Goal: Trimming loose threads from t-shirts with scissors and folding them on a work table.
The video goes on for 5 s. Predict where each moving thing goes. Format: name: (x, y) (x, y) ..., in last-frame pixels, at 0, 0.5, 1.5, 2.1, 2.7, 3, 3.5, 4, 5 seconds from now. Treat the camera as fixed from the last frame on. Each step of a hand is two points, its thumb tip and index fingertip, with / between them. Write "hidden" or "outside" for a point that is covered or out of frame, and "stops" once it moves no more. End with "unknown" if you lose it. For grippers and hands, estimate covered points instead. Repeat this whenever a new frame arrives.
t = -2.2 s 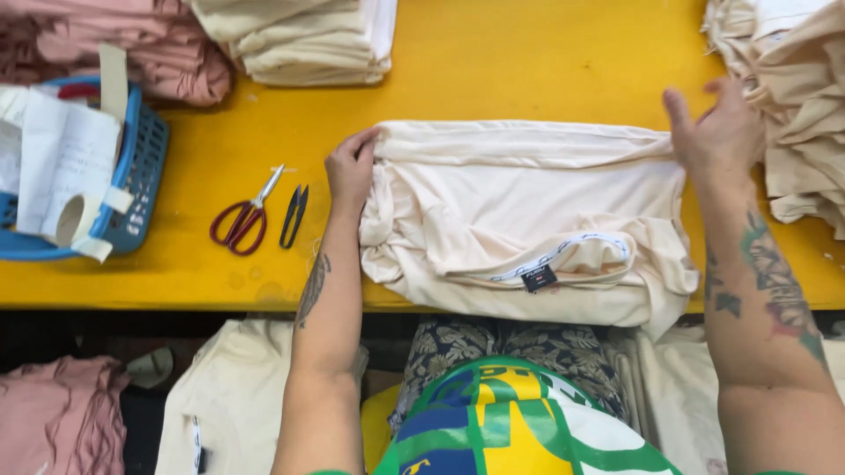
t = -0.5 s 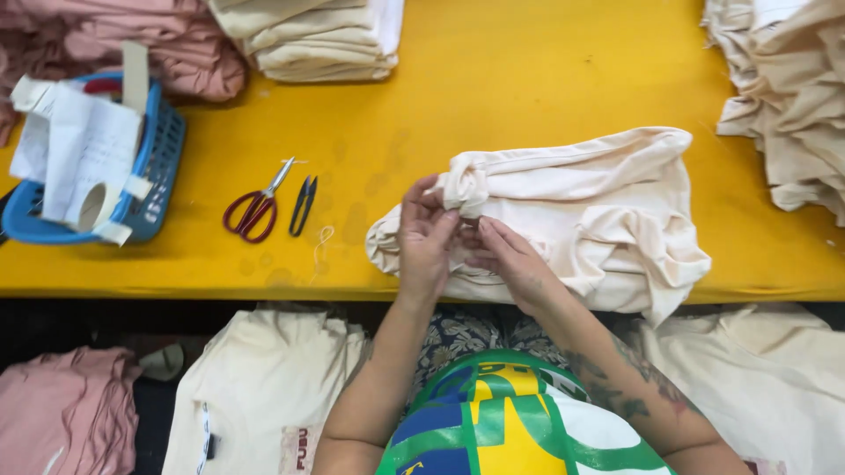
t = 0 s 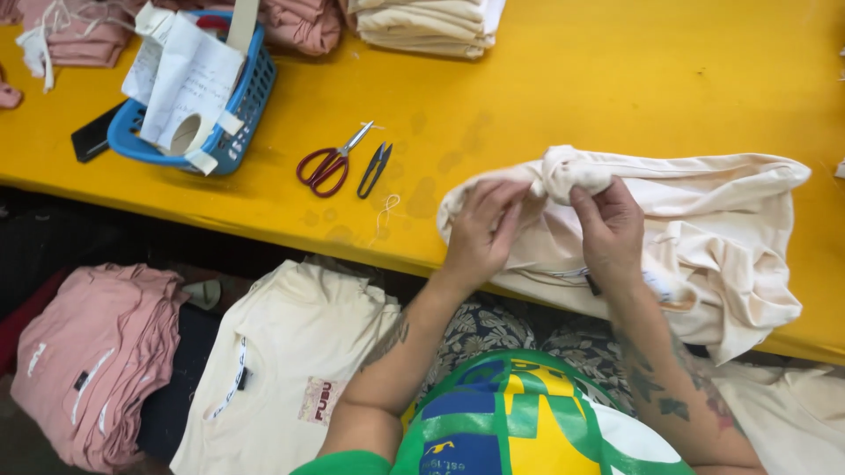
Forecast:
cream FUBU t-shirt: (647, 237) (629, 242) (635, 233) (643, 232) (640, 229) (633, 229) (614, 228) (599, 181) (462, 280)
red-handled scissors: (333, 161) (333, 161) (444, 178) (473, 186) (473, 189) (354, 118) (308, 98) stops
left hand: (519, 205)/(528, 186) (401, 162)/(410, 152) (431, 204)/(433, 173) (449, 213)/(464, 174) (451, 212)/(459, 183) (373, 153)/(357, 137) (467, 218)/(453, 206) (429, 137)/(486, 134) (360, 245)/(368, 207)
right hand: (573, 190)/(580, 174) (558, 191)/(557, 186) (541, 159)/(583, 124) (535, 163)/(574, 126) (537, 165)/(574, 129) (545, 171)/(576, 130) (694, 312)/(712, 296) outside/(735, 227) (597, 255)/(516, 246)

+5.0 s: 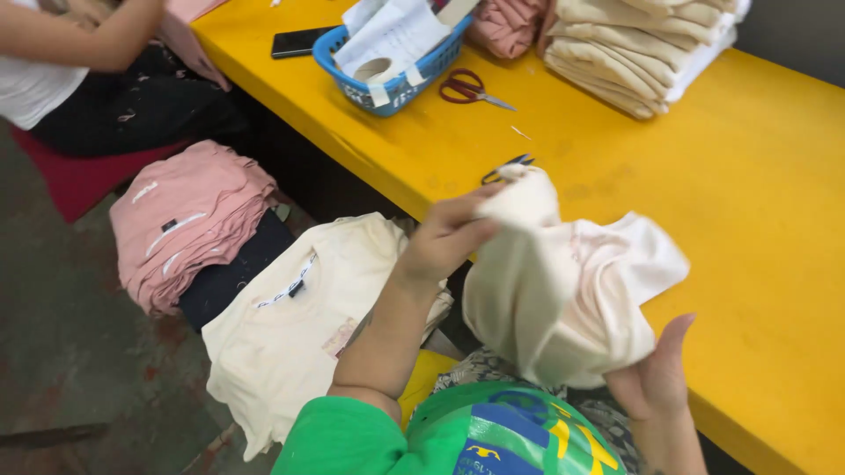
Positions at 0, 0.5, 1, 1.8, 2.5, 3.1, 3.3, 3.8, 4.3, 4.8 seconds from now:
cream FUBU t-shirt: (561, 284) (579, 350) outside (748, 278) (729, 263) (722, 259) (723, 248) (700, 242) (694, 246) (711, 240)
left hand: (515, 203)/(534, 178) (412, 107)/(419, 119) (636, 47)/outside (590, 171)/(582, 146) (743, 319)/(777, 286) (732, 206)/(753, 204) (684, 204)/(703, 209) (599, 233)/(612, 229) (590, 272)/(588, 269) (607, 278)/(612, 266)
right hand: (696, 324)/(604, 289) outside outside outside outside (842, 342)/outside outside (720, 256)/(720, 228) (711, 256)/(718, 228) (749, 284)/(750, 289)

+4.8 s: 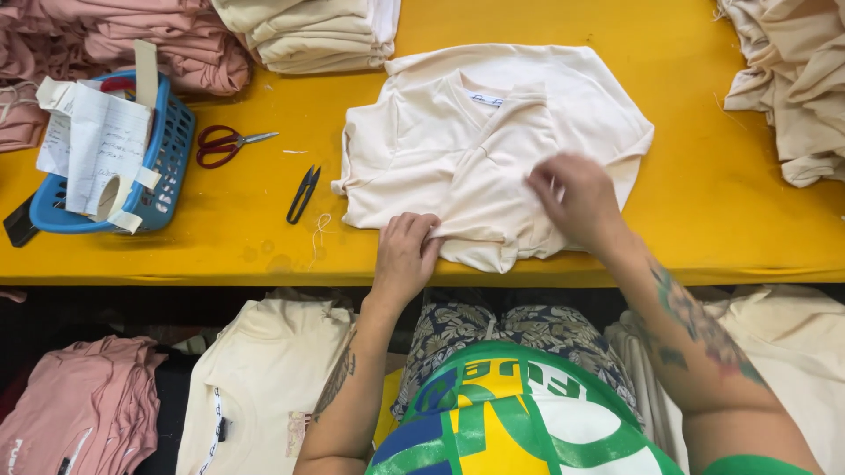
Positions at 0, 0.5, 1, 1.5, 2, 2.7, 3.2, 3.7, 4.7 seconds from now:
cream FUBU t-shirt: (486, 152) (485, 145) (487, 135) (482, 136) (490, 141) (488, 137) (488, 141) (487, 142) (548, 149)
black thread snips: (304, 194) (304, 194) (304, 194) (308, 187) (408, 199) (459, 206) (458, 207) (409, 181) (266, 191)
left hand: (441, 237)/(437, 224) (426, 193)/(429, 188) (465, 194)/(464, 180) (313, 201)/(296, 184) (400, 207)/(403, 181) (457, 221)/(458, 192) (455, 220)/(457, 192) (409, 201)/(415, 174) (443, 204)/(450, 177)
right hand: (528, 171)/(534, 173) (507, 202)/(516, 194) (482, 186)/(504, 149) (462, 215)/(485, 171) (471, 210)/(496, 176) (473, 218)/(494, 176) (472, 219)/(494, 176) (510, 209)/(526, 169) (477, 186)/(472, 187)

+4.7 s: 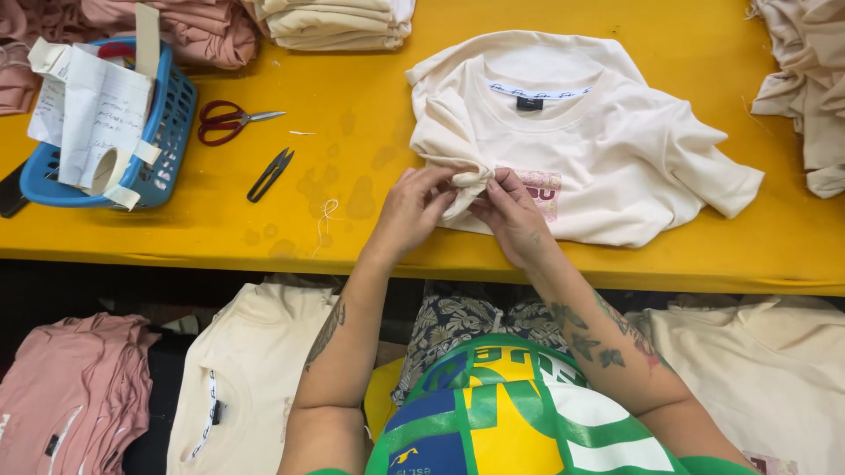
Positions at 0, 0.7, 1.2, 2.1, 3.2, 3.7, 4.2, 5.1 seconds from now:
cream FUBU t-shirt: (568, 142) (569, 141) (565, 139) (563, 142) (563, 139) (569, 140) (570, 142) (537, 161)
black thread snips: (271, 174) (271, 174) (271, 174) (419, 218) (400, 214) (409, 228) (429, 210) (271, 187)
left hand: (454, 195)/(463, 167) (463, 202)/(466, 199) (438, 201)/(435, 198) (420, 231)/(417, 195) (411, 219)/(406, 189) (436, 216)/(431, 207) (424, 220)/(430, 193) (389, 218)/(370, 232)
right hand: (490, 177)/(484, 178) (496, 182)/(481, 197) (458, 196)/(472, 184) (446, 197)/(459, 186) (456, 190)/(469, 177) (455, 198)/(470, 187) (450, 201)/(468, 190) (645, 208)/(676, 207)

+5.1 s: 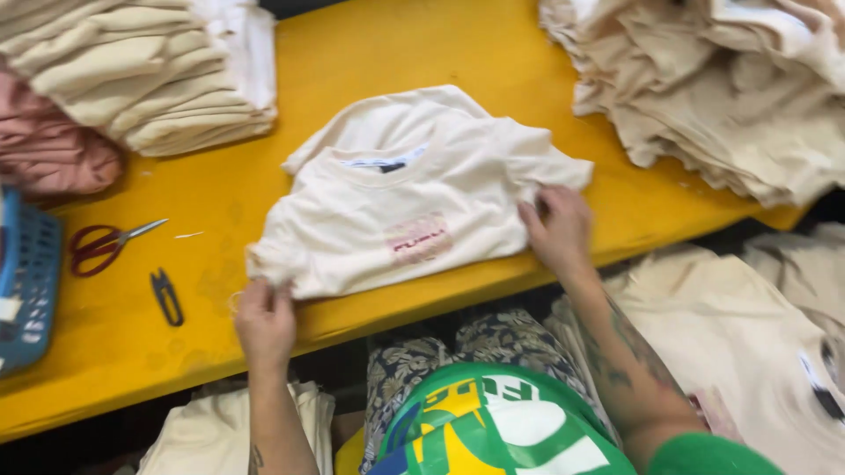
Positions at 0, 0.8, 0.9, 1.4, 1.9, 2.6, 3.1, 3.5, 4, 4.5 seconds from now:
cream FUBU t-shirt: (416, 198) (397, 190) (388, 150) (408, 136) (404, 124) (403, 103) (397, 123) (385, 125) (403, 132) (408, 128)
left hand: (297, 290)/(282, 310) (104, 112)/(58, 89) (178, 144)/(120, 103) (281, 224)/(269, 207) (243, 194)/(244, 192) (191, 225)/(205, 213) (207, 209)/(221, 203) (235, 211)/(221, 205) (273, 239)/(269, 235) (278, 251)/(276, 235)
right hand: (518, 212)/(542, 203) (588, 38)/(584, 20) (566, 63)/(562, 41) (554, 182)/(559, 181) (570, 113)/(574, 110) (578, 95)/(571, 108) (556, 104)/(557, 80) (499, 137)/(498, 104) (573, 156)/(569, 142) (556, 189)/(555, 150)

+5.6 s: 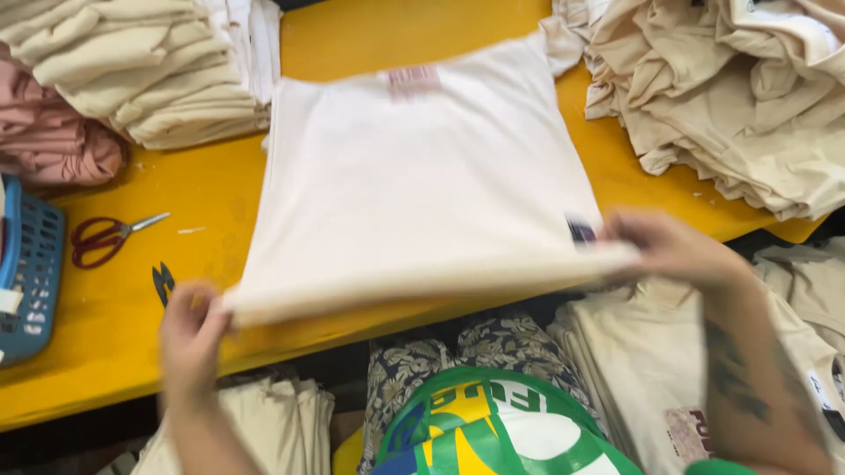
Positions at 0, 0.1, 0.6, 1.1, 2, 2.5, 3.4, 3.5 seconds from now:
cream FUBU t-shirt: (416, 185) (431, 231) (447, 260) (382, 118) (428, 211) (439, 213) (363, 215) (353, 217)
left hand: (225, 297)/(216, 292) (212, 331)/(206, 327) (253, 254)/(244, 237) (47, 165)/(55, 125) (305, 194)/(291, 172) (297, 196)/(288, 175) (225, 197)/(236, 206) (187, 206)/(206, 221)
right hand: (612, 246)/(599, 225) (643, 315)/(616, 285) (636, 197)/(651, 145) (712, 22)/outside (554, 145)/(583, 119) (607, 128)/(627, 123) (289, 228)/(292, 191) (292, 226)/(295, 189)

